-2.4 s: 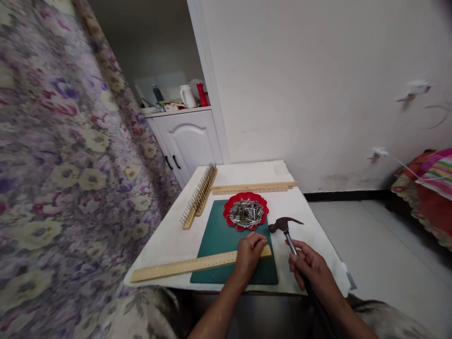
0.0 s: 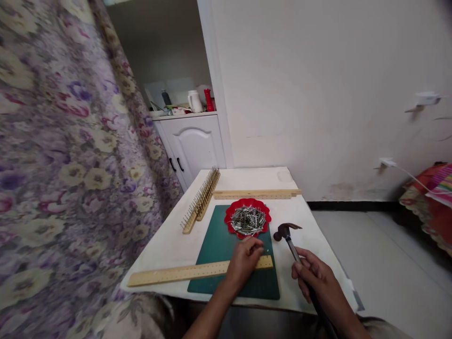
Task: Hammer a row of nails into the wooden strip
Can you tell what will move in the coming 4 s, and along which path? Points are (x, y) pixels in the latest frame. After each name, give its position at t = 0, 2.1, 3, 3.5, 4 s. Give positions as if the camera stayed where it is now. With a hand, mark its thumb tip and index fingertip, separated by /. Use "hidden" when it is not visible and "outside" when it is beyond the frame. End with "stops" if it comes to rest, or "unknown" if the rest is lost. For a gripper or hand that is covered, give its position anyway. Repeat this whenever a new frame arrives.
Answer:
claw hammer: (295, 254) hidden (300, 266) (297, 272) (294, 277)
metal nail: hidden (283, 280) (269, 260) stops
left hand: (260, 249)/(264, 249) (281, 285)/(282, 289) (268, 259)/(270, 263) stops

